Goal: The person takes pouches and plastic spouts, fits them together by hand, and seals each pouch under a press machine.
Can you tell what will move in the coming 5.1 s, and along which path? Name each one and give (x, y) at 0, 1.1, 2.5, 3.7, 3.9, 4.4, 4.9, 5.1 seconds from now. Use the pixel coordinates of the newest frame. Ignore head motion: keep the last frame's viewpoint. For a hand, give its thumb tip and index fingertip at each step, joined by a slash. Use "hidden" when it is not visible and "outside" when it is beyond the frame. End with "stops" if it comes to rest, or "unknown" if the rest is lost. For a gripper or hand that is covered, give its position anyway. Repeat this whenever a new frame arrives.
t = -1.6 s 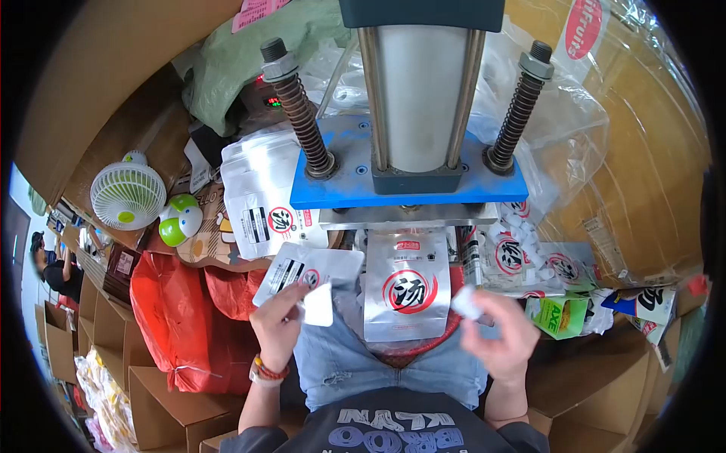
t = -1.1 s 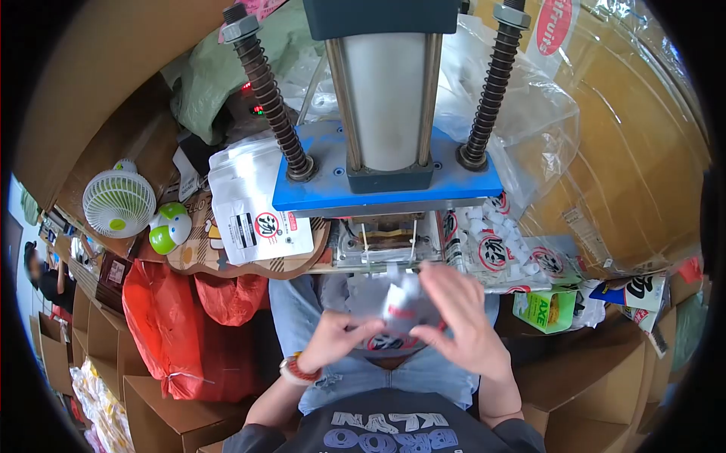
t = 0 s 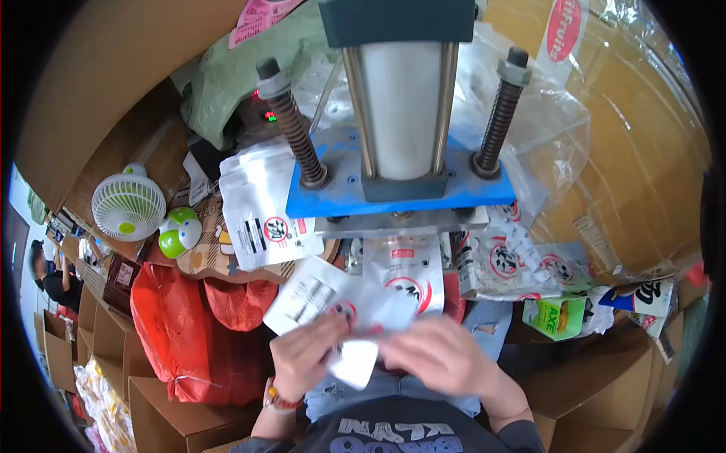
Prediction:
silver printed pouch: (329, 317) (402, 290) hidden hidden hidden hidden hidden hidden
silver printed pouch: (270, 220) (289, 268) (402, 291) hidden hidden hidden hidden hidden
silver printed pouch: hidden (266, 202) (293, 262) (381, 325) (406, 306) (401, 281) stops
silver printed pouch: hidden hidden (267, 207) (267, 207) (267, 207) (267, 207) (315, 278) (345, 327)
white plastic spout: hidden hidden (491, 287) (416, 327) (412, 261) hidden hidden hidden
white plastic spout: hidden hidden hidden hidden hidden hidden (391, 308) (390, 376)
left hand: (331, 343)/(343, 326) (296, 293)/(296, 274) (300, 286)/(294, 263) (368, 332)/(375, 322) (390, 313)/(392, 314) (348, 269)/(321, 245) (302, 314)/(314, 297) (331, 347)/(342, 332)
right hand: (398, 364)/(390, 348) (490, 282)/(502, 273) (482, 295)/(489, 276) (412, 336)/(414, 305) (447, 284)/(456, 256) (487, 258)/(490, 248) (404, 328)/(401, 309) (401, 383)/(391, 365)

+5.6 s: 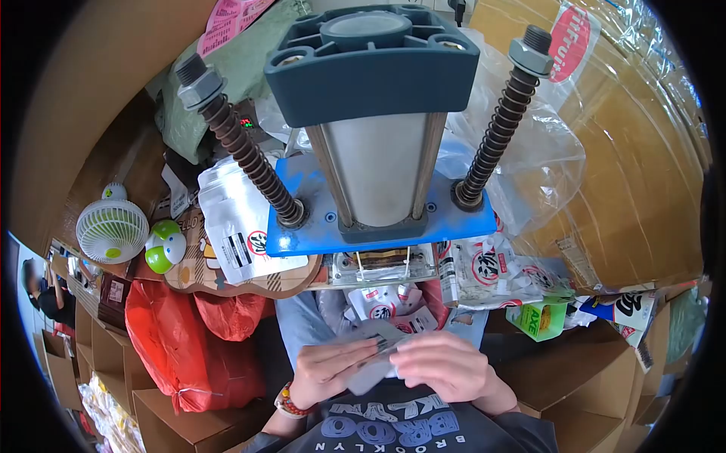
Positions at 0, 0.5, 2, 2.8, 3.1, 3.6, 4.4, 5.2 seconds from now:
silver printed pouch: (365, 356) (377, 353) (395, 307) hidden hidden hidden hidden hidden
silver printed pouch: (246, 232) (246, 232) (365, 362) (385, 307) (385, 307) (385, 307) hidden hidden
silver printed pouch: hidden hidden (248, 242) (257, 256) (288, 313) (380, 326) (386, 309) hidden
silver printed pouch: hidden hidden hidden hidden (242, 244) (242, 244) (281, 289) (387, 315)
white plastic spout: hidden hidden hidden (483, 264) (449, 268) (384, 272) hidden hidden
left hand: (357, 355)/(371, 343) (364, 353)/(374, 340) (367, 363)/(373, 351) (299, 292)/(276, 263) (290, 325)/(298, 310) (373, 319)/(376, 319) (286, 306)/(286, 291) (374, 291)/(380, 280)
right hand: (404, 371)/(401, 358) (409, 364)/(408, 349) (404, 379)/(406, 355) (477, 274)/(482, 262) (427, 334)/(418, 323) (437, 324)/(446, 291) (468, 311)/(473, 292) (487, 272)/(493, 249)

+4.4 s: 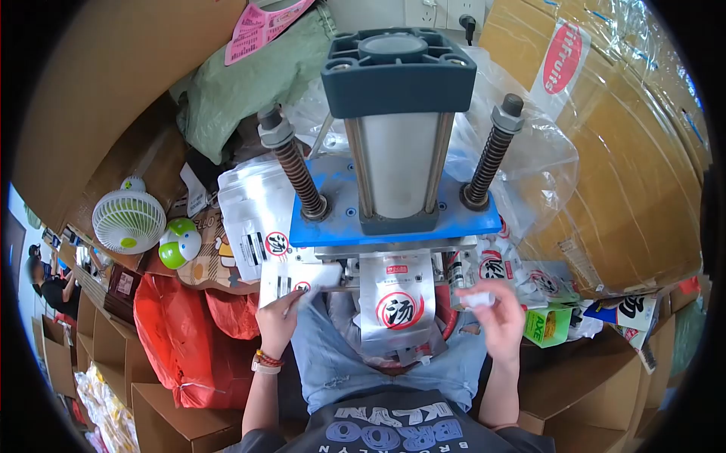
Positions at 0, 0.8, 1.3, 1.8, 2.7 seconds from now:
silver printed pouch: (297, 283) (398, 307) (399, 304) (399, 304) hidden
silver printed pouch: (261, 226) (261, 226) (286, 268) (355, 352) (395, 303)
left hand: (298, 304)/(299, 289) (386, 290)/(391, 280) (308, 300)/(303, 275) (345, 372)/(361, 359) (279, 246)/(276, 235)
right hand: (475, 306)/(479, 288) (493, 271)/(498, 249) (477, 287)/(491, 268) (396, 400)/(385, 389) (484, 279)/(485, 268)

